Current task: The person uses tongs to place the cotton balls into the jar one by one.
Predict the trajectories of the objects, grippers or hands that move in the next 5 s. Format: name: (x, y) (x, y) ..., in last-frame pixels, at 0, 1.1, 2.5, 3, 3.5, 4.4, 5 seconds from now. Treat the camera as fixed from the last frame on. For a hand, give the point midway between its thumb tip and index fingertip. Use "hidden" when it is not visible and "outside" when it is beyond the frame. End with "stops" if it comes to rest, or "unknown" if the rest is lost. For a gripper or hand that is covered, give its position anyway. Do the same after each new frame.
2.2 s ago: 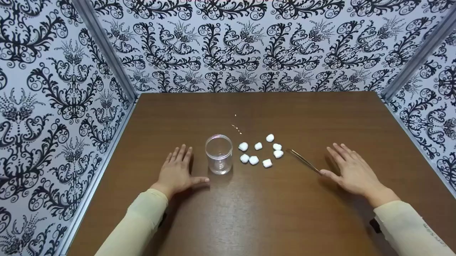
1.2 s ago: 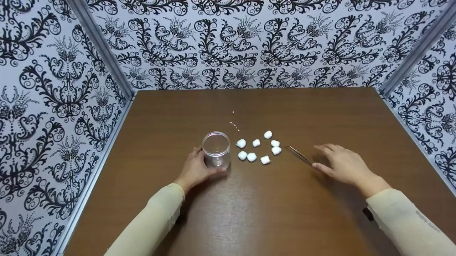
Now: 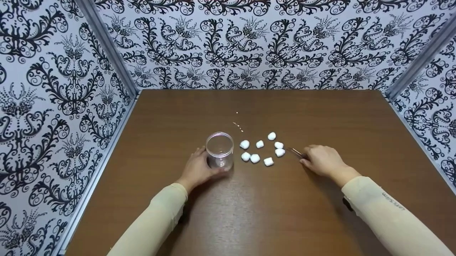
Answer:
metal tongs: (300, 154) (301, 155) (293, 151) stops
right hand: (307, 162) (307, 160) (300, 154) (300, 153) (299, 154) (303, 153) (302, 151)

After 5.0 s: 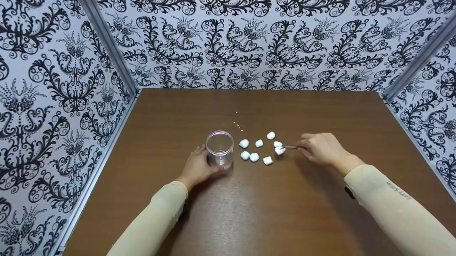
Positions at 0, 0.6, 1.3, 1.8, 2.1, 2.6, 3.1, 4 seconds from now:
metal tongs: (292, 147) (280, 139) (252, 128) (237, 135) (236, 138) (239, 136) (287, 138) (292, 142)
white cotton ball: (280, 150) (267, 143) (239, 132) (225, 141) (224, 144) (227, 157) stops
right hand: (300, 150) (287, 142) (260, 130) (245, 136) (245, 139) (249, 139) (293, 141) (300, 146)

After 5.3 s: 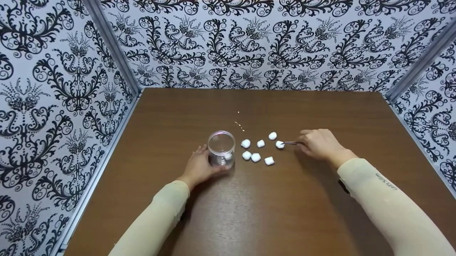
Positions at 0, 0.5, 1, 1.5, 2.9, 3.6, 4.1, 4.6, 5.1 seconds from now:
metal tongs: (292, 142) (294, 143) (295, 145) (293, 145) (280, 133) (242, 132) (239, 136) (240, 137) (261, 133)
white cotton ball: (280, 144) (283, 146) (283, 147) (282, 146) (266, 135) (229, 135) (226, 140) (228, 162) (228, 162)
right hand: (301, 146) (302, 146) (303, 149) (302, 148) (286, 136) (251, 134) (248, 138) (249, 138) (268, 137)

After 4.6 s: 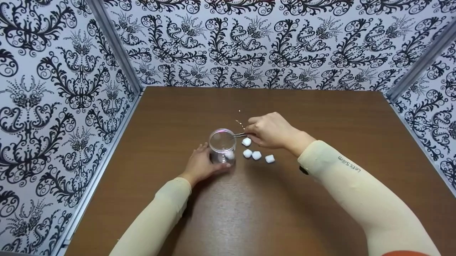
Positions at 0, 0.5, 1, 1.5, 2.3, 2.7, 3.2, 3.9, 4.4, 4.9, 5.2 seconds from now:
metal tongs: (241, 134) (261, 131) (285, 137) (289, 137) (289, 134) (286, 132) (285, 133) (284, 134) (287, 135) (287, 139) (284, 138)
right hand: (250, 136) (268, 134) (293, 140) (299, 141) (298, 138) (295, 135) (294, 136) (294, 137) (296, 138) (297, 142) (293, 140)

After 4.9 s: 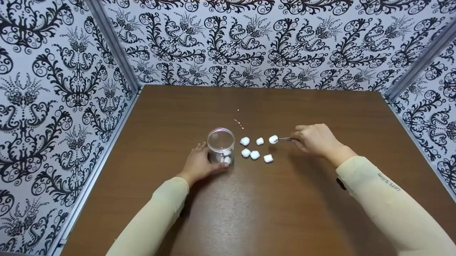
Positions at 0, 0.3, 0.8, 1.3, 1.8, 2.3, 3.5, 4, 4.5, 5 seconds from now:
metal tongs: (286, 139) (283, 138) (271, 132) (246, 129) (239, 134) (239, 136) (277, 137) (281, 139) (279, 139) (273, 138)
white cotton ball: (274, 139) (270, 138) (257, 134) (232, 131) (226, 137) (227, 139) (229, 153) stops
right hand: (295, 141) (292, 140) (279, 134) (255, 131) (248, 136) (249, 137) (285, 140) (289, 142) (287, 142) (282, 141)

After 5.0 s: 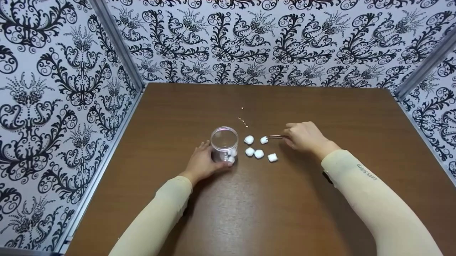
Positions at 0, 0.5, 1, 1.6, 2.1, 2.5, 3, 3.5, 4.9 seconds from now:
metal tongs: (277, 137) (275, 138) (275, 138) (278, 137) (282, 135) (279, 134) (265, 126) (246, 129) (256, 131)
white cotton ball: (264, 140) (264, 140) (264, 140) (267, 140) (270, 138) (266, 135) (250, 129) (233, 133) (223, 147)
right hand: (287, 140) (284, 142) (284, 142) (287, 141) (291, 139) (287, 136) (273, 129) (255, 131) (264, 134)

